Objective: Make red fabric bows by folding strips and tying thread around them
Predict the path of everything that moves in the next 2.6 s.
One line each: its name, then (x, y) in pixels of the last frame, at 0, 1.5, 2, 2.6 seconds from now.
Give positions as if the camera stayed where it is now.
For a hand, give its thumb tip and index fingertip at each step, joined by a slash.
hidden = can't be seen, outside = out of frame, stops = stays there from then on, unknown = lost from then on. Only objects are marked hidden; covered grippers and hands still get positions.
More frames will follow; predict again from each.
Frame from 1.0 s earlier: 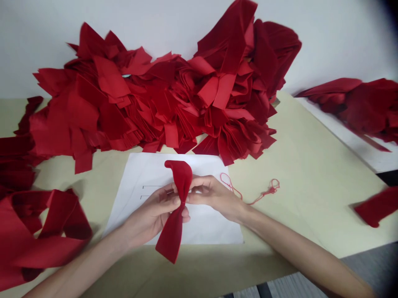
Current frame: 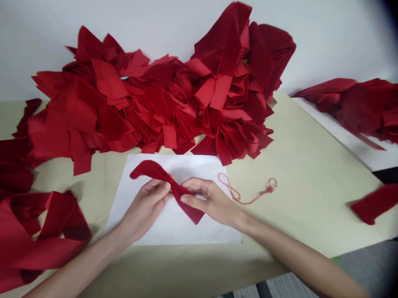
red fabric bow: (172, 184) (181, 183) (179, 178) (180, 174)
left hand: (171, 182)/(170, 186) (161, 184)/(162, 187) (152, 181)/(158, 176) (145, 178)/(147, 174)
right hand: (181, 196)/(178, 194) (203, 181)/(206, 182) (209, 172)/(209, 171) (212, 170)/(217, 170)

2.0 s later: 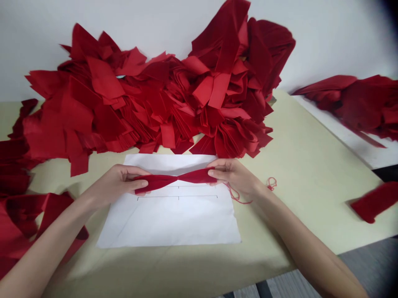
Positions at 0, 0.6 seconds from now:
left hand: (150, 181)/(156, 176) (143, 178)/(145, 174)
right hand: (207, 171)/(207, 171) (211, 170)/(215, 169)

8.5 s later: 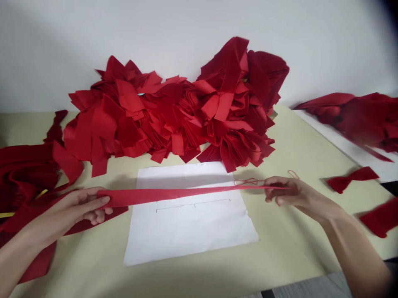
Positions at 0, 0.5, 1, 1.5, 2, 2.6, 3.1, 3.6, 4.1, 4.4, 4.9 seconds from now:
long red fabric strip: (187, 193) (188, 191) (203, 190) (196, 193) (194, 196) (195, 196) (196, 196) (195, 196) (197, 197) (191, 220) (178, 180)
left hand: (112, 202)/(110, 205) (115, 194)/(112, 190) (180, 188)/(181, 182) (192, 191)/(195, 189) (190, 195)/(198, 198) (190, 197)/(196, 207) (190, 198)/(200, 205) (186, 201)/(197, 210) (198, 207)/(201, 211) (176, 214)/(174, 214) (137, 184)/(132, 181)
right hand: (275, 196)/(263, 187) (262, 181)/(263, 186) (234, 173)/(232, 169) (195, 211)/(192, 189) (196, 197)/(198, 193) (197, 196)/(202, 197) (198, 195)/(203, 197) (197, 195)/(201, 197) (197, 201)/(200, 197) (214, 231)/(218, 229) (218, 177)/(220, 180)

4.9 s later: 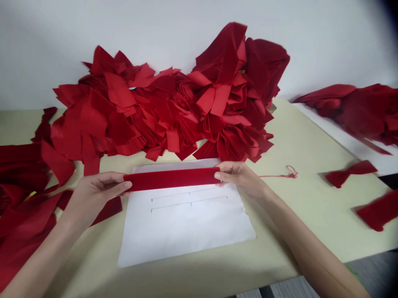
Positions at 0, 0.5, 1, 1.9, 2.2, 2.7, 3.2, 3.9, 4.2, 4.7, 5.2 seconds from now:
long red fabric strip: (172, 179) (178, 177) (184, 177) (180, 178) (178, 176) (179, 179) (182, 195) (179, 184) (190, 181) (182, 184) (183, 185)
left hand: (130, 184)/(125, 181) (135, 187)/(131, 185) (146, 189)/(142, 191) (142, 182)/(139, 185) (141, 182)/(138, 184) (143, 184)/(140, 186) (172, 190)/(166, 197) (109, 190)/(102, 189) (125, 188)/(122, 190) (110, 191)/(103, 189) (113, 196)/(106, 194)
right hand: (214, 174)/(217, 178) (219, 163)/(222, 172) (224, 160)/(227, 168) (219, 164)/(225, 173) (217, 164)/(221, 170) (214, 167)/(217, 171) (164, 220)/(172, 194) (244, 167)/(249, 169) (260, 167)/(266, 169) (254, 167)/(258, 169) (259, 167)/(262, 169)

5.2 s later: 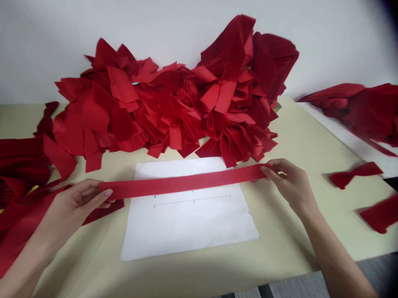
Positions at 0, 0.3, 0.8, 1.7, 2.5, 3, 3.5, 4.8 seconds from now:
long red fabric strip: (185, 183) (185, 183) (184, 183) (194, 182) stops
left hand: (115, 192)/(108, 190) (113, 193)/(105, 187) (115, 190)/(107, 184) (165, 182)/(161, 184) (186, 185)/(186, 186) (156, 193)/(163, 182) (159, 191)/(164, 183) (157, 191)/(162, 187)
right hand: (263, 167)/(266, 169) (260, 169)/(264, 170) (258, 165)/(260, 159) (209, 184)/(202, 180) (196, 177)/(190, 168) (190, 198)/(185, 178) (192, 185)/(191, 180) (195, 180)/(196, 183)

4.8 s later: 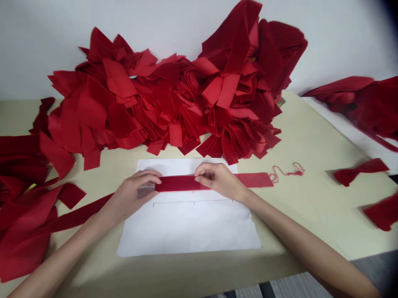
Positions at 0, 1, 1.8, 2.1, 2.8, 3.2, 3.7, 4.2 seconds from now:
right hand: (196, 178)/(197, 180) (194, 188)/(191, 185) (193, 188)/(190, 185) (193, 188)/(190, 185) (196, 188)/(192, 185) (198, 182)/(193, 184) (198, 182)/(193, 185) (198, 189)/(194, 186)

